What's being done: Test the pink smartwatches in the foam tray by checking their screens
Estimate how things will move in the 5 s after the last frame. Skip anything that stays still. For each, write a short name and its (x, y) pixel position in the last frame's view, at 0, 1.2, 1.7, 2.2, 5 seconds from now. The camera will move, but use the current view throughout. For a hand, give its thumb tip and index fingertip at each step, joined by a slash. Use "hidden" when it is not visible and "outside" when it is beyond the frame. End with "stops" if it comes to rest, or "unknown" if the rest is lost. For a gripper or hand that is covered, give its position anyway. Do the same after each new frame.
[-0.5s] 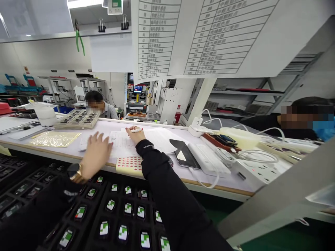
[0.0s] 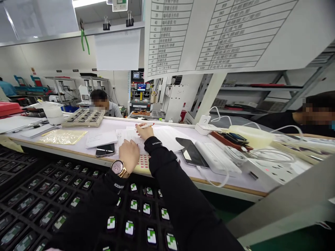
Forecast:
right hand: (134, 125)/(136, 128) (135, 126)/(138, 132) (140, 125)/(142, 131) (142, 124)/(143, 130) unknown

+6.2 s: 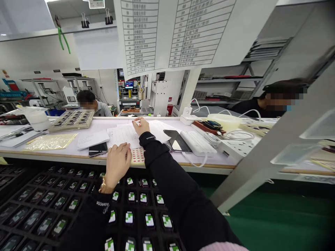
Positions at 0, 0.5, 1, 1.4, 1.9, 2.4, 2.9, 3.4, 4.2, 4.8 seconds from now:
white pen: (138, 123) (136, 137) stops
black smartphone: (98, 149) (98, 149) (98, 149) (99, 149) (102, 141) (114, 141) (111, 139) (116, 136) (121, 146) (121, 146)
small stack of white paper: (93, 140) (93, 140) (93, 140) (93, 140) (93, 140) (93, 140) (110, 138) (126, 136) (131, 142) (131, 142)
left hand: (127, 149)/(131, 144) (102, 215)/(113, 207) outside (99, 157)/(96, 147) (107, 145)/(104, 141) (120, 144)/(110, 131) unknown
right hand: (134, 121)/(136, 121) (150, 123)/(141, 125) outside outside outside outside outside outside outside outside

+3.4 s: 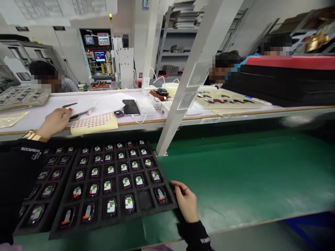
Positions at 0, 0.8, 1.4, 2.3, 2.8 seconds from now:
pink smartwatch: (111, 206) (112, 209) (112, 212) (108, 191) (115, 193)
pink smartwatch: (129, 203) (129, 206) (130, 194) (124, 190) (129, 191)
left hand: (70, 110)/(72, 112) (108, 201)/(111, 204) (109, 201)/(116, 200) (106, 187)/(110, 183) (112, 192)/(116, 185)
right hand: (176, 185)/(171, 183) (130, 196)/(130, 200) (128, 183)/(127, 188) (124, 183)/(121, 183) (123, 188)/(124, 184)

